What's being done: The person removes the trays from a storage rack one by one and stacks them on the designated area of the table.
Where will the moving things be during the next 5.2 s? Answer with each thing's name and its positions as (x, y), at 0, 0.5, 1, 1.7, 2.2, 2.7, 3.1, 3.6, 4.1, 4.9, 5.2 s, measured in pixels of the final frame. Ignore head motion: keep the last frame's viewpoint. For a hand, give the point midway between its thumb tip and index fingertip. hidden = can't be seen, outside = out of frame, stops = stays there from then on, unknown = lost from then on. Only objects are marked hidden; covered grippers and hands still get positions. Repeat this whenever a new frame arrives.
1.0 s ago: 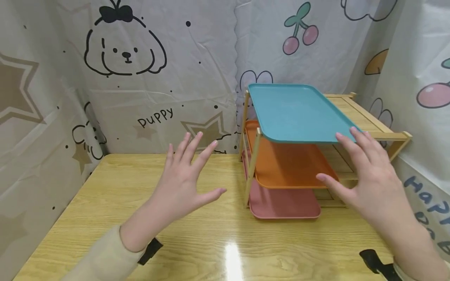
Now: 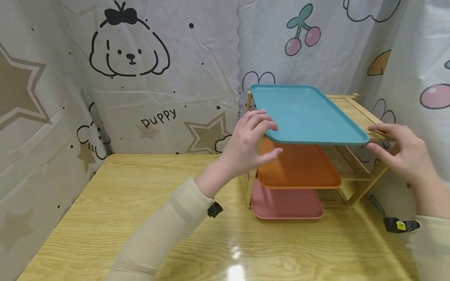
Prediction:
teal tray: (302, 112) (302, 112) (298, 114) (282, 113) (281, 113) (275, 112) (267, 113) (253, 110) (234, 111) (217, 118) (207, 120)
left hand: (277, 140) (274, 141) (260, 138) (230, 126) (239, 124) (233, 121) (225, 118) (206, 115) (180, 112) (154, 116) (146, 120)

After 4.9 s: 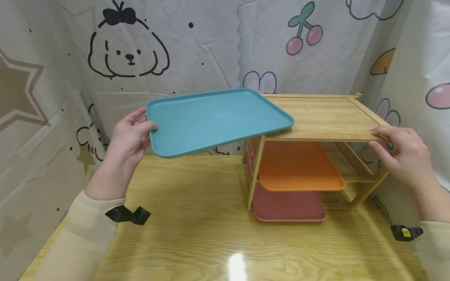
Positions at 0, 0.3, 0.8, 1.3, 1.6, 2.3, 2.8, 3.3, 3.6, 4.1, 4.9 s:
teal tray: (217, 119) (206, 121) (189, 125) (179, 144) (181, 152) (188, 167) (192, 172) (194, 174) (194, 175) stops
left hand: (153, 118) (145, 121) (129, 123) (125, 134) (130, 141) (144, 157) (153, 160) (158, 161) (158, 166) stops

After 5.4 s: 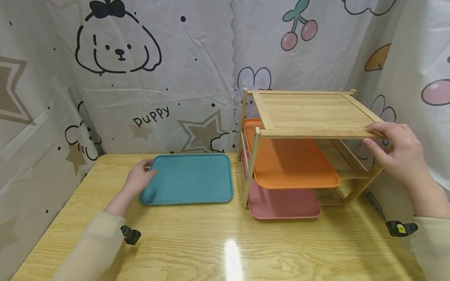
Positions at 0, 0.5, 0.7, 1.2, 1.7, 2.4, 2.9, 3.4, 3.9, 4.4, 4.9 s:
orange tray: (288, 155) (288, 155) (288, 155) (288, 155) (288, 155) (288, 155) (289, 159) (294, 170) (296, 174) (300, 182) (304, 188)
left hand: (156, 163) (169, 161) (178, 162) (214, 176) (247, 186) (274, 192) (272, 197) (268, 203) (265, 204) (264, 202) (256, 191)

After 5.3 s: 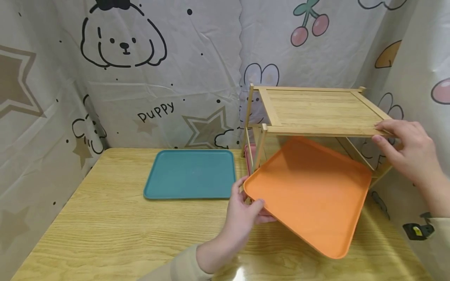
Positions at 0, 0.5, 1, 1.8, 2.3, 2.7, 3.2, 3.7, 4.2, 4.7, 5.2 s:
orange tray: (313, 191) (313, 198) (309, 211) (283, 219) (260, 222) (247, 223) (228, 223) (203, 221) (180, 205) (183, 186) (185, 179)
left hand: (255, 187) (250, 185) (239, 182) (220, 177) (204, 179) (192, 182) (175, 183) (153, 182) (130, 175) (136, 164) (144, 157)

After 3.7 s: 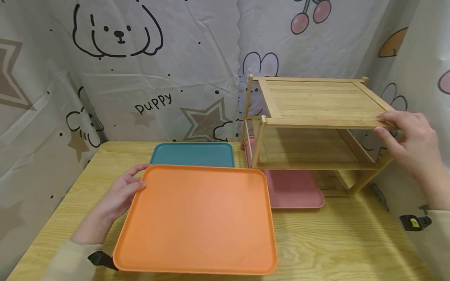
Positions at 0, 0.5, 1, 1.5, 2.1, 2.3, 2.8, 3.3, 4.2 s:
orange tray: (202, 213) (180, 198) (183, 179) (184, 173) (188, 172) (186, 171) (186, 168) (187, 167) (190, 165)
left hand: (152, 175) (128, 169) (134, 157) (142, 150) (148, 150) (146, 149) (148, 156) (147, 161) (151, 160)

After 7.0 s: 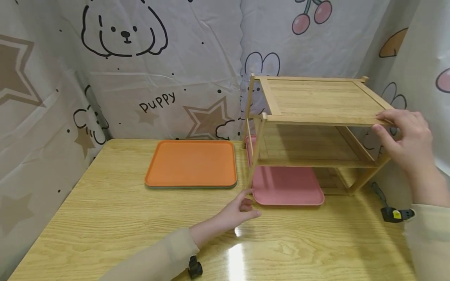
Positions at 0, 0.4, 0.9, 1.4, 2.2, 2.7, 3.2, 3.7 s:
pink tray: (285, 180) (285, 180) (285, 180) (285, 184) (291, 198) (294, 203) (295, 207) (293, 213)
left hand: (257, 198) (264, 200) (265, 204) (262, 213) (253, 214) (252, 208) (244, 196) (240, 194)

